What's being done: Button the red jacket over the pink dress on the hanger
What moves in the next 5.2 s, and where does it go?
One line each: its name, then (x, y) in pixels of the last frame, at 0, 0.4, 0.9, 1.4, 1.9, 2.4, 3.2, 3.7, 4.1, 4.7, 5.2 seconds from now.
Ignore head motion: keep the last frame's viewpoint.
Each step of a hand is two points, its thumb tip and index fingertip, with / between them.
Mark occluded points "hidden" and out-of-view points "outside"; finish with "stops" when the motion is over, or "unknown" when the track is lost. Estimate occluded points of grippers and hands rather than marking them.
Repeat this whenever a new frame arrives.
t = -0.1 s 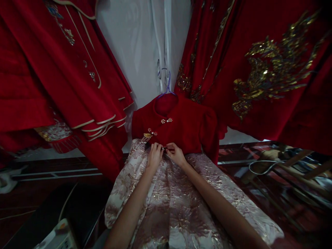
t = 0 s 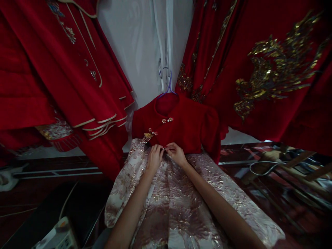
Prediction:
red jacket with jeweled clasps: (174, 128) (173, 130) (174, 129) (173, 129) (174, 130) (174, 129) (174, 118) (171, 120) (202, 167) (205, 158) (205, 158)
purple wire hanger: (169, 91) (169, 91) (169, 91) (169, 91) (169, 91) (169, 91) (169, 91) (169, 91) (169, 91) (171, 104) (171, 105)
left hand: (163, 150)/(164, 149) (162, 152)/(162, 152) (152, 135)/(153, 133) (155, 134)/(156, 135) (169, 123)/(168, 121) (170, 122)/(169, 123) (136, 125)/(129, 113) (122, 112)/(127, 116) (142, 148)/(140, 149) (142, 114)/(142, 108) (137, 114)/(139, 113)
right hand: (167, 149)/(167, 147) (164, 151)/(166, 150) (170, 154)/(169, 152) (169, 155)/(168, 150) (177, 157)/(171, 149) (182, 137)/(185, 124) (200, 124)/(199, 109) (225, 100)/(218, 103) (206, 146)/(205, 144) (202, 110)/(211, 102) (202, 107)/(199, 106)

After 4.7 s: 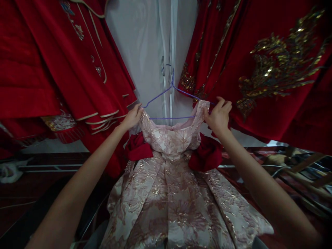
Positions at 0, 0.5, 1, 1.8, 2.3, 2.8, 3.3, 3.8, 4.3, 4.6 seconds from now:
pink brocade dress: (174, 183) (169, 186) (170, 189) (167, 197) (157, 199) (161, 200) (172, 193) (177, 194) (175, 190) (176, 189)
purple wire hanger: (172, 100) (172, 101) (169, 102) (169, 106) (169, 107) (169, 105) (171, 102) stops
left hand: (143, 110)/(144, 105) (139, 110)/(141, 109) (137, 127)/(138, 130) (167, 127)/(166, 129) (166, 128)/(164, 129) (169, 128)/(167, 129) (183, 127)/(182, 129) (132, 119)/(135, 121) (131, 116)/(131, 117) (131, 115)/(131, 115)
right hand: (203, 107)/(213, 99) (203, 104)/(200, 104) (212, 123)/(210, 125) (216, 127)/(213, 126) (219, 122)/(216, 121) (216, 118)/(214, 117) (199, 103)/(198, 105) stops

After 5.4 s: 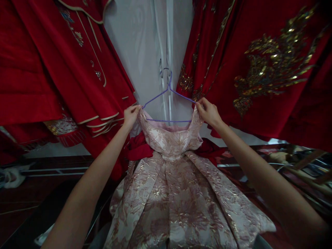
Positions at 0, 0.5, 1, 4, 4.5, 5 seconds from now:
red jacket with jeweled clasps: (139, 149) (139, 149) hidden (174, 109) (176, 117) (176, 124)
pink brocade dress: (174, 185) (175, 185) (175, 185) (175, 201) stops
left hand: (140, 106)/(141, 106) (139, 125)/(140, 127) unknown
right hand: (197, 103)/(198, 107) (198, 103)/(198, 107) (194, 102)/(196, 108) (218, 93)/(215, 99) (186, 116)/(189, 118) (180, 117)/(182, 113)

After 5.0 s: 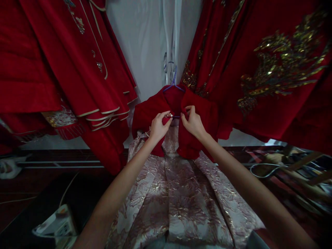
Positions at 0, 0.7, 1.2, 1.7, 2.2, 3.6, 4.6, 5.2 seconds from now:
left hand: (171, 119)/(171, 113) (171, 121)/(172, 117) (176, 122)/(175, 121) (175, 121)/(174, 121) (174, 133)/(177, 120) (183, 146)/(185, 143) (159, 134)/(154, 129) (157, 133)/(157, 128)
right hand: (183, 114)/(185, 110) (178, 117)/(179, 114) (177, 116)/(179, 115) (176, 119)/(179, 116) (176, 130)/(183, 112) (168, 133)/(167, 129) (161, 131)/(163, 129) (163, 132)/(163, 130)

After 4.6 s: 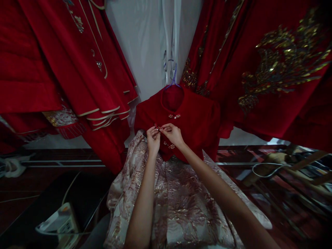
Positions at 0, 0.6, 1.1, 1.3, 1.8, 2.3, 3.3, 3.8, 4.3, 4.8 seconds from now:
left hand: (159, 133)/(154, 128) (158, 132)/(157, 127) (158, 131)/(157, 127) (158, 130)/(156, 128) (157, 130)/(157, 130) (162, 145)/(167, 142) (163, 146)/(165, 145) (164, 149)/(165, 148) stops
right hand: (161, 130)/(163, 128) (163, 131)/(164, 129) (162, 131)/(162, 129) (161, 130)/(161, 128) (160, 129)/(160, 128) (176, 152)/(174, 146) (172, 145)/(174, 143) (167, 146)/(169, 145) stops

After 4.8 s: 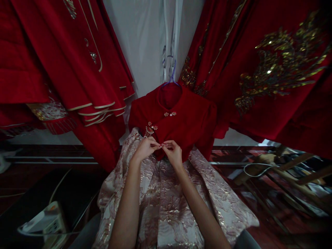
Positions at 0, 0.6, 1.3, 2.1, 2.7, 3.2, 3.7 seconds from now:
left hand: (160, 147)/(162, 146) (160, 148)/(160, 146) (161, 147)/(160, 147) (151, 130)/(153, 128) unknown
right hand: (163, 145)/(164, 143) (167, 144)/(167, 142) (164, 147)/(165, 144) (170, 148)/(171, 149) (168, 148)/(168, 148) (180, 154)/(181, 154) (186, 137)/(186, 134)

